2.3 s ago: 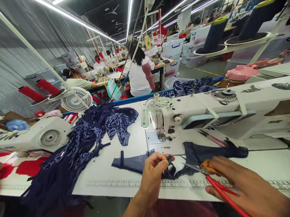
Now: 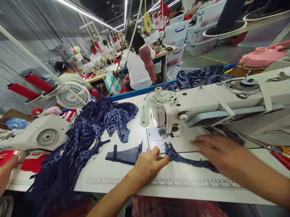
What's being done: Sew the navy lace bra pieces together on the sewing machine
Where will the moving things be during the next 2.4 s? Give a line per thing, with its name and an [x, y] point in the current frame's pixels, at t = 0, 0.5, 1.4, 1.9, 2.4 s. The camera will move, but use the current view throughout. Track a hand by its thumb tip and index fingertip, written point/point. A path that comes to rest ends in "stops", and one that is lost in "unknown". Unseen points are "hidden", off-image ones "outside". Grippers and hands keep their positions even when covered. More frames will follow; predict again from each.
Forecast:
left hand: [156, 158]/[167, 156] [162, 163]/[171, 159] [164, 162]/[171, 158] stops
right hand: [207, 150]/[192, 146] [185, 161]/[173, 161] [179, 159]/[172, 156] [180, 159]/[172, 156] [179, 161]/[174, 159]

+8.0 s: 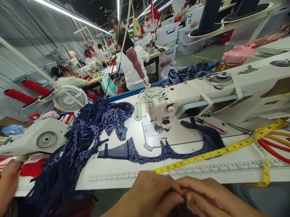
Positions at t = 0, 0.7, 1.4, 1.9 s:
yellow measuring tape: [213, 154] [208, 150] [208, 146] [208, 149]
left hand: [178, 191]/[180, 195] [163, 143]/[162, 143] [158, 134]/[159, 141] [158, 148]/[166, 145]

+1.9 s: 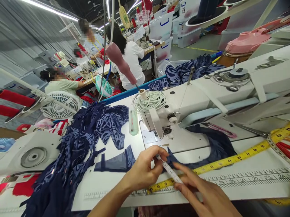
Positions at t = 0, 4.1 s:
yellow measuring tape: [220, 164] [283, 154]
left hand: [159, 163]/[168, 159] [151, 156]/[152, 149]
right hand: [176, 184]/[169, 168] [192, 196]/[180, 186]

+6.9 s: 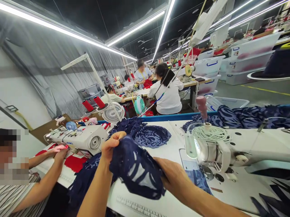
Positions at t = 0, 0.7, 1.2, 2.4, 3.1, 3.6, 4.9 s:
navy bra band with mesh wings: [199, 181] [199, 181] [199, 181] outside outside outside outside
navy lace bra cup: [136, 168] [212, 216] outside [196, 208] [194, 203] [197, 204] [207, 205]
left hand: [121, 141]/[117, 143] [185, 198]/[188, 196] [207, 204]/[220, 204] [200, 183]/[194, 183] [201, 187]/[194, 177] [203, 184]/[198, 185] [205, 187]/[201, 177]
right hand: [163, 169]/[150, 159] outside outside [222, 207]/[210, 196] [223, 206]/[211, 198] [223, 205]/[213, 201] [229, 201]/[208, 184]

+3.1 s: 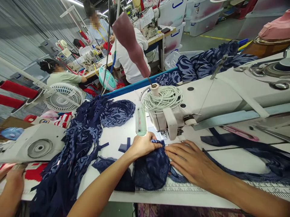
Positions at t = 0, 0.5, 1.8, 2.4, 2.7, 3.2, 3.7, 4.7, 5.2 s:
navy bra band with mesh wings: [208, 160] [210, 162] [213, 168] [186, 168] [187, 166] [187, 165] [190, 165] [187, 165] [177, 161]
navy lace bra cup: [152, 166] [152, 168] [157, 171] [152, 154] [152, 153] [152, 153] [152, 155] [152, 153] [151, 148]
left hand: [160, 146]/[156, 139] [161, 144]/[158, 146] [161, 149]/[159, 140] [167, 153]/[166, 142] [167, 150]/[166, 139] [167, 149]/[166, 138] [168, 150]/[166, 138] [167, 150]/[165, 138] [178, 169]/[166, 156]
right hand: [173, 160]/[165, 155] [173, 159]/[167, 157] [179, 151]/[164, 143] unknown

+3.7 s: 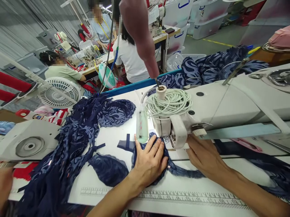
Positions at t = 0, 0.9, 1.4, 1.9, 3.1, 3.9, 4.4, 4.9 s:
navy bra band with mesh wings: [190, 174] [187, 174] [176, 168] [175, 173] [214, 156] [211, 153] [210, 147] [184, 161]
navy lace bra cup: [150, 160] [150, 157] [149, 152] [152, 155] [152, 150] [150, 141] [152, 142] [148, 138]
left hand: [168, 156]/[166, 143] [166, 156]/[165, 143] [177, 177]/[165, 161] [148, 158]/[155, 155] [168, 164]/[171, 153] [159, 151]/[164, 145] [161, 153]/[166, 147] [157, 149]/[164, 140]
right hand: [187, 143]/[177, 137] [183, 148]/[178, 149] [191, 170]/[176, 165] [182, 180]/[170, 170] [178, 173]/[176, 172] [173, 179]/[166, 159] [175, 177]/[168, 159] [187, 164]/[179, 149]

